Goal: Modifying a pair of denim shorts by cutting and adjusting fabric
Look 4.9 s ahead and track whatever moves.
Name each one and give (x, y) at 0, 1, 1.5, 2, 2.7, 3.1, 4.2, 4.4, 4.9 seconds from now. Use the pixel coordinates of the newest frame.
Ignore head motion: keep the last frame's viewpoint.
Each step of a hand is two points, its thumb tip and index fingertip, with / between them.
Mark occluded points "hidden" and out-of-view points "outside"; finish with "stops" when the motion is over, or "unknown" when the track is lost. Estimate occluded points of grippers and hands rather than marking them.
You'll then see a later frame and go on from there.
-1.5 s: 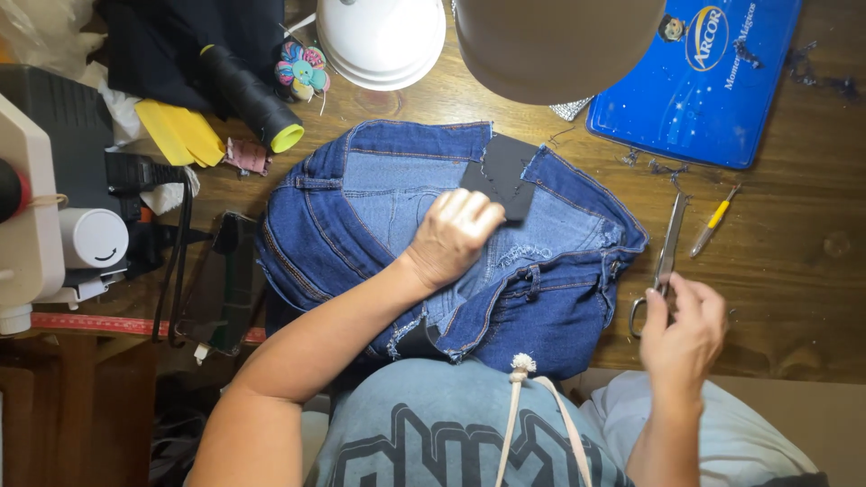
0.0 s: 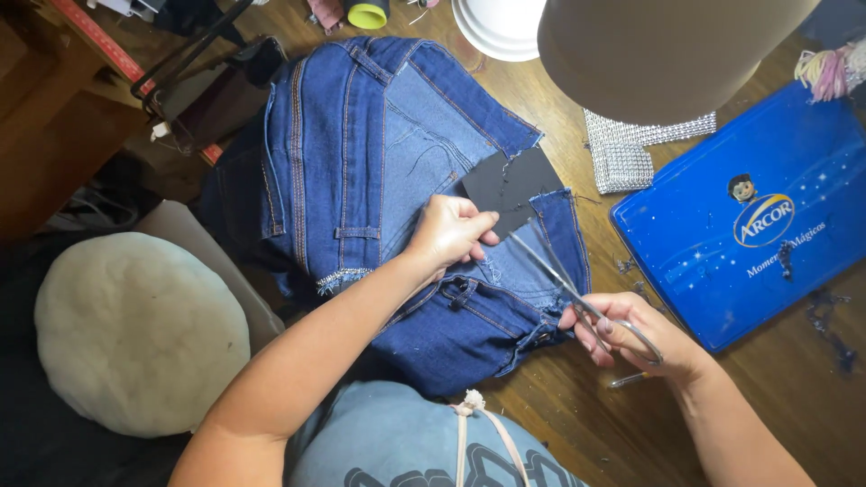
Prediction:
metal scissors: (579, 300) (537, 267) (531, 266) (527, 266) (523, 261) (538, 275) (453, 372) (503, 338) (487, 304)
left hand: (498, 214)/(491, 230) (489, 221)/(485, 233) (489, 221)/(486, 232) (487, 221)/(486, 231) (490, 225)/(488, 234) (488, 222)/(487, 225) (486, 204)/(488, 195) (481, 204)/(486, 194) (474, 201)/(478, 193)
right hand: (600, 325)/(567, 328) (545, 296)/(530, 296) (540, 280)/(519, 292) (528, 292)/(522, 302) (513, 292)/(521, 296) (534, 316)/(536, 324) (454, 454)/(460, 390) (457, 402)/(465, 362) (473, 352)/(462, 347)

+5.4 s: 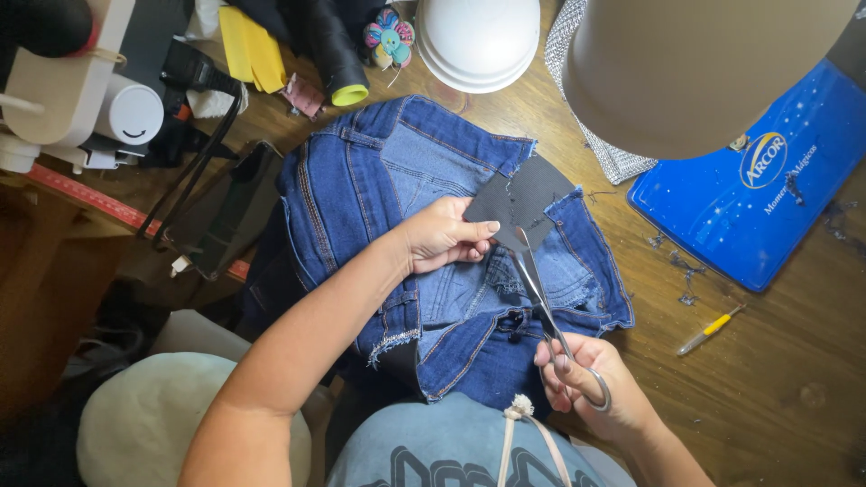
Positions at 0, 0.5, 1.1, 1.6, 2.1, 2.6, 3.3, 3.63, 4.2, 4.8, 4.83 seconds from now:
metal scissors: (545, 317) (525, 280) (517, 271) (514, 267) (515, 263) (515, 261) (523, 245) (521, 229) (537, 214) (548, 213) (549, 214)
left hand: (498, 230)/(498, 217) (499, 227)/(494, 225) (497, 229)/(493, 218) (497, 227)/(492, 216) (500, 231)/(498, 213) (499, 230)/(499, 199) (497, 232)/(498, 179) stops
right hand: (553, 360)/(538, 361) (515, 325)/(509, 321) (502, 314)/(500, 308) (489, 315)/(501, 312) (490, 296)/(494, 297) (492, 299)/(498, 298) (520, 291)/(508, 291) (535, 252)/(502, 258) (555, 239)/(541, 255) (555, 248)/(557, 250) (555, 250)/(556, 250)

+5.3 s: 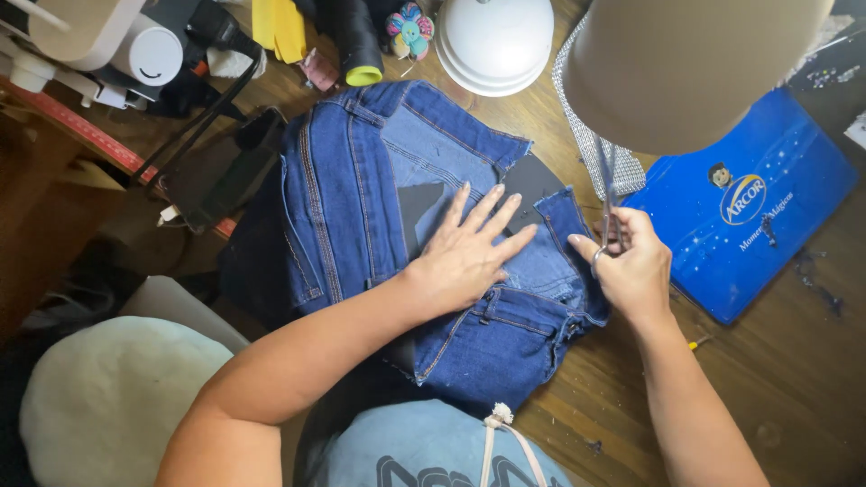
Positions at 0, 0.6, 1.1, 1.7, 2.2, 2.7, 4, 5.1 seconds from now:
metal scissors: (606, 206) (608, 271) (609, 258) (610, 266) (538, 344) (487, 297) (520, 271) (531, 266)
blue denim shorts: (419, 243) (436, 245) (436, 244) (441, 242) (455, 259) (432, 256) (434, 250) (427, 263)
small black fabric scrap: hidden hidden hidden hidden hidden (537, 246) (548, 237) (558, 253)
left hand: (496, 265)/(528, 220) (523, 226)/(518, 233) (531, 223)/(518, 229) (537, 228)/(524, 233) (534, 220)/(527, 204) (539, 222)/(543, 219) (540, 230)/(552, 230) (531, 236)/(544, 235)
right hand: (575, 239)/(609, 214) (632, 291)/(615, 310) (648, 280)/(624, 291) (640, 290)/(620, 306) (495, 368)/(509, 348) (426, 305)/(478, 326) (461, 272)/(508, 295) (471, 259)/(509, 289)

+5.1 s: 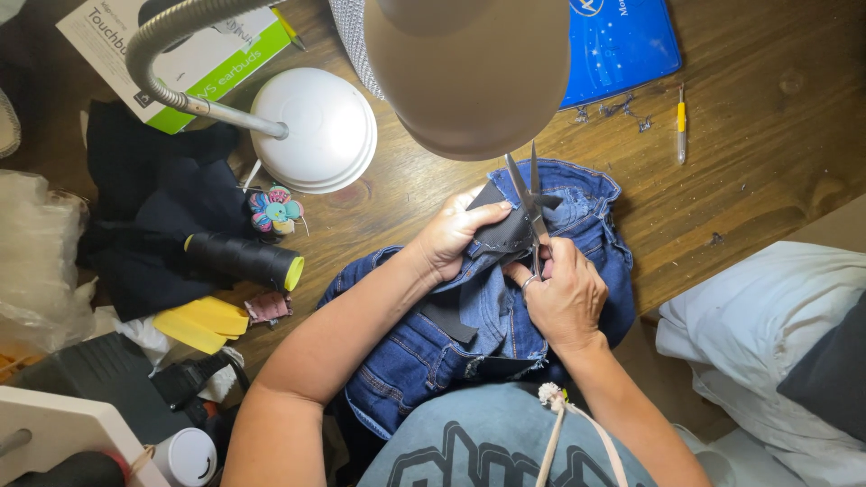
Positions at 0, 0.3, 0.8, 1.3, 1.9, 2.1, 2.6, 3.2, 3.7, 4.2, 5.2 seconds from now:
metal scissors: (536, 223) (623, 197) (550, 177) (593, 144) (561, 141) (560, 147) (564, 264) (563, 238) (591, 261) (569, 199) (587, 199)
blue denim shorts: (476, 300) (477, 295) (477, 292) (476, 293) (473, 291) (474, 290) (474, 289) (474, 281) (473, 276) stops
small black fabric scrap: (544, 202) (539, 137) stops
left hand: (509, 207)/(513, 193) (505, 206)/(509, 193) (503, 207)/(508, 200) (501, 205)/(506, 196) (507, 191)/(515, 182) (504, 190)/(512, 187) (495, 175)/(497, 175) (449, 153)/(451, 158) (463, 112)/(470, 113) (459, 116)/(461, 118) (483, 131)/(477, 134)
right hand: (500, 269)/(545, 253) (560, 229)/(586, 225) (522, 199)/(541, 188) (530, 189)/(558, 172) (503, 191)/(529, 175) (502, 192)/(527, 178) (598, 284)/(558, 304) (593, 250)/(554, 268) (576, 295)/(582, 285) (567, 247)/(597, 213) (576, 245)/(601, 225)

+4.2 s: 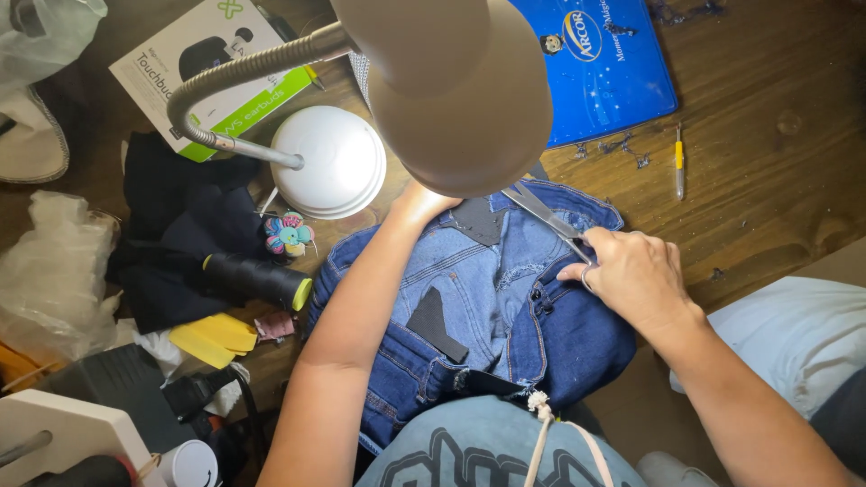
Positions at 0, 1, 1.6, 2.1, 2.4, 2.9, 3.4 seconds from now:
metal scissors: (563, 230) (581, 231) (553, 234) (530, 229) (528, 225) (546, 218) (627, 223)
left hand: (460, 151)/(462, 152) (482, 164)/(476, 168) (475, 176)/(463, 179) (482, 182)/(466, 185) (490, 185)/(470, 186) (493, 182)/(469, 182) (503, 203)/(490, 166)
right hand: (561, 276)/(591, 245) (570, 275)/(595, 256) (555, 279)/(586, 253) (535, 272)/(561, 247) (530, 273)/(559, 244) (544, 266)/(580, 239) (590, 263)/(628, 252)

